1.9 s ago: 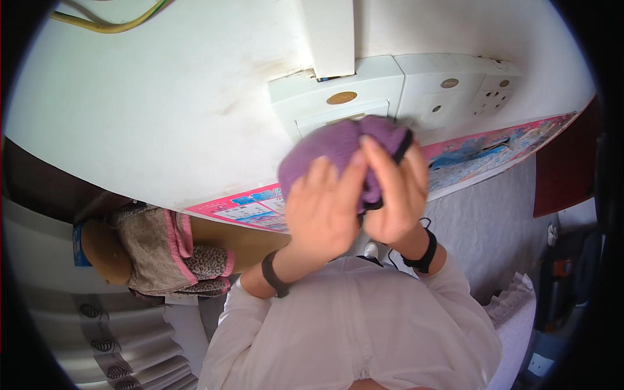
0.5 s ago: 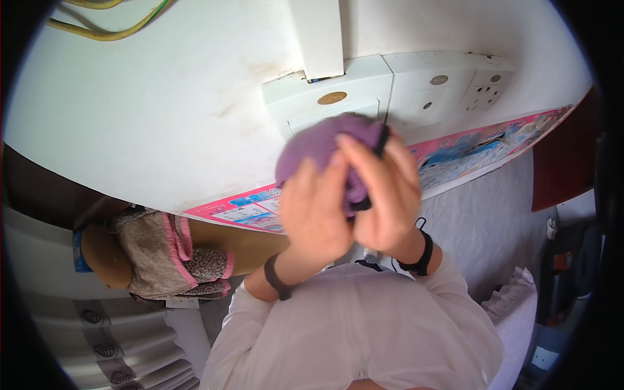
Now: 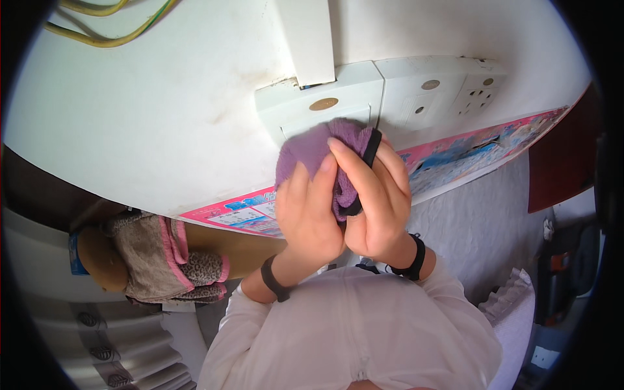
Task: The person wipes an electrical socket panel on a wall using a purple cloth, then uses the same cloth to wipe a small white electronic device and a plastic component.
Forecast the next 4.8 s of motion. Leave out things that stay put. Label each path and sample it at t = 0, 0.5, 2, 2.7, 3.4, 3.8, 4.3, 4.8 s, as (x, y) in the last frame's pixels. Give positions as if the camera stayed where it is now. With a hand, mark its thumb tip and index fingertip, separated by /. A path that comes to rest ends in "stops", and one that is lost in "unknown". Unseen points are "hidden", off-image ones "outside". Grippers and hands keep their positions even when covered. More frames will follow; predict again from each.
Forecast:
purple and dark gray cloth: (327, 151) (339, 150) (345, 145) (312, 141) (304, 165) (313, 203) (324, 211) (344, 157)
left hand: (346, 191)/(326, 158) (356, 186)/(345, 154) (361, 181)/(345, 155) (348, 175)/(305, 162) (335, 192)/(299, 177) (283, 200)/(264, 192) (282, 216)/(294, 202) (340, 216)/(330, 202)
right hand: (348, 181)/(340, 146) (353, 179)/(355, 145) (346, 162)/(351, 132) (316, 164)/(299, 135) (304, 187)/(284, 168) (375, 175)/(363, 153) (364, 195)/(351, 178) (344, 177)/(319, 151)

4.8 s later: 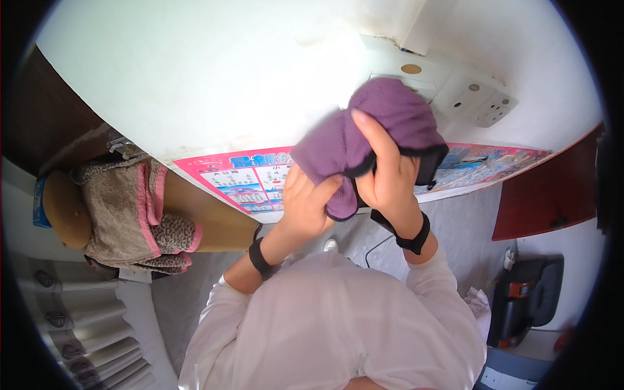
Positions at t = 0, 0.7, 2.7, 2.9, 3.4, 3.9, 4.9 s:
purple and dark gray cloth: (366, 136) (345, 131) (338, 146) (348, 134) (347, 133) (350, 136) (338, 140)
left hand: (345, 194)/(340, 177) (344, 175)/(337, 164) (332, 169)/(329, 166) (345, 163)/(344, 155) (340, 159)/(346, 144) (333, 164)/(350, 142) (332, 169)/(342, 146)
right hand: (360, 155)/(354, 121) (343, 150)/(342, 110) (338, 150)/(333, 123) (355, 139)/(368, 108) (357, 141)/(372, 113) (354, 143)/(387, 112) (342, 148)/(356, 121)

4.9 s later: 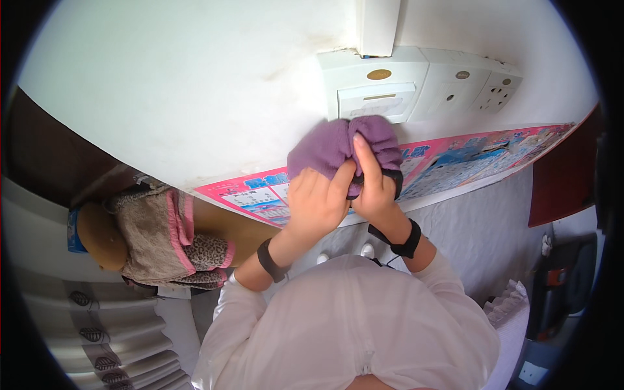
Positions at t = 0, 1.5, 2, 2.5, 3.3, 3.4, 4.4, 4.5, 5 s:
purple and dark gray cloth: (343, 151) (356, 154) (377, 141) (375, 137) (410, 109) (421, 115) (374, 188) (362, 202) (297, 296)
left hand: (344, 180)/(349, 155) (355, 191)/(360, 170) (365, 171)/(370, 144) (370, 162)/(366, 140) (394, 147)/(402, 118) (412, 151)/(425, 124) (357, 213)/(351, 198) (346, 228)/(332, 216) (267, 305)/(257, 294)
right hand: (350, 158)/(355, 130) (345, 175)/(365, 142) (379, 152)/(382, 117) (380, 147)/(390, 110) (412, 125)/(436, 83) (419, 132)/(451, 93) (377, 199)/(376, 189) (367, 218)/(362, 209) (328, 273)/(295, 281)

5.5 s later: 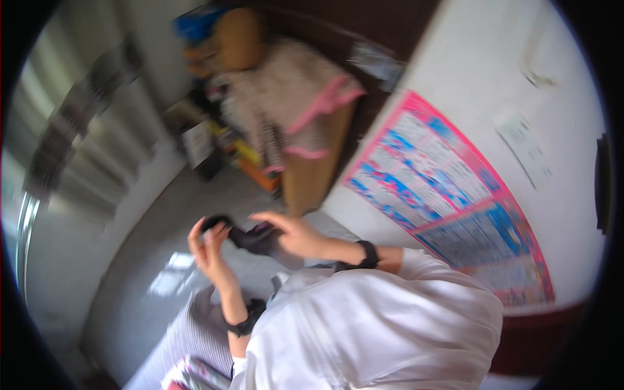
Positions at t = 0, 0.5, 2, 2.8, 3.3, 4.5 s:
purple and dark gray cloth: (252, 239) (196, 232) (66, 280) (44, 210) (39, 205) (41, 302)
left hand: (210, 230)/(201, 217) (193, 240)/(179, 231) (77, 295)/(79, 296) (34, 225)/(29, 234) (30, 223)/(27, 227) unknown
right hand: (280, 233)/(254, 214) (194, 217)/(164, 189) (65, 271)/(62, 276) (44, 216)/(43, 208) (40, 212)/(38, 203) (49, 313)/(48, 321)

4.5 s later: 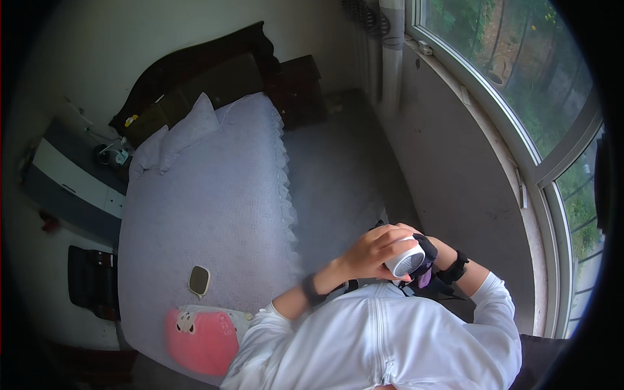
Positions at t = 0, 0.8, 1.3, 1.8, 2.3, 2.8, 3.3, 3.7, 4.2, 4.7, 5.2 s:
purple and dark gray cloth: (423, 261) (327, 137) (320, 90) (318, 56) (285, 58) (295, 42) (285, 42) (287, 33) (273, 36) (289, 35) (278, 23)
white electric lint remover: (404, 257) (301, 119) (298, 83) (283, 73) (274, 63) (283, 41) (284, 45) (275, 35) (272, 30) (270, 25) (276, 31)
left hand: (409, 278)/(414, 243) (300, 128)/(300, 124) (305, 96)/(294, 89) (294, 78)/(289, 75) (288, 72)/(277, 65) (292, 53)/(282, 48) (295, 50)/(284, 45) (285, 44)/(280, 39) (282, 49)/(278, 40) (282, 36)/(272, 26) (286, 41)/(281, 32)
right hand: (398, 267)/(388, 249) (325, 121)/(324, 121) (314, 92)/(314, 82) (316, 57)/(318, 49) (286, 59)/(283, 55) (292, 38)/(291, 42) (289, 43)/(283, 39) (285, 34)/(285, 35) (274, 36)/(272, 33) (289, 35)/(289, 37) (276, 26)/(275, 24)

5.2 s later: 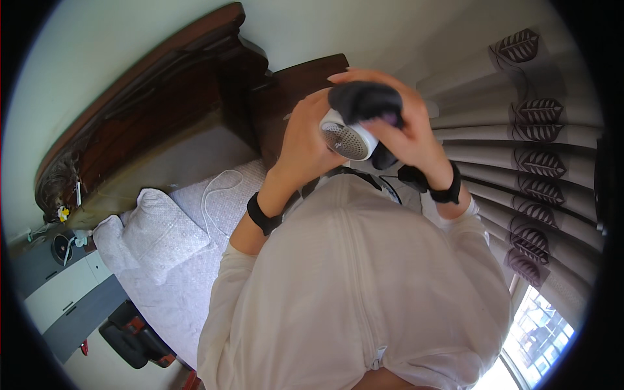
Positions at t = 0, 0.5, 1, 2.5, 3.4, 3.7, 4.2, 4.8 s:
purple and dark gray cloth: (369, 107) (355, 86) (371, 89) (306, 94) (308, 82) (323, 142) (327, 89) (347, 93)
white electric lint remover: (348, 135) (346, 138) (289, 126) (331, 133) (312, 144) (271, 111) (301, 138) (294, 120)
left hand: (361, 141)/(346, 94) (339, 129)/(333, 105) (330, 154)/(307, 101) (349, 167)/(323, 111) (256, 105)/(294, 77) (221, 103)/(272, 73) (235, 103)/(288, 73) (244, 120)/(278, 83)
right hand: (360, 123)/(351, 100) (358, 92)/(353, 89) (384, 74)/(384, 64) (336, 97)/(319, 84) (317, 120)/(291, 97) (334, 172)/(318, 172) (323, 125)/(313, 93) (331, 131)/(327, 109)

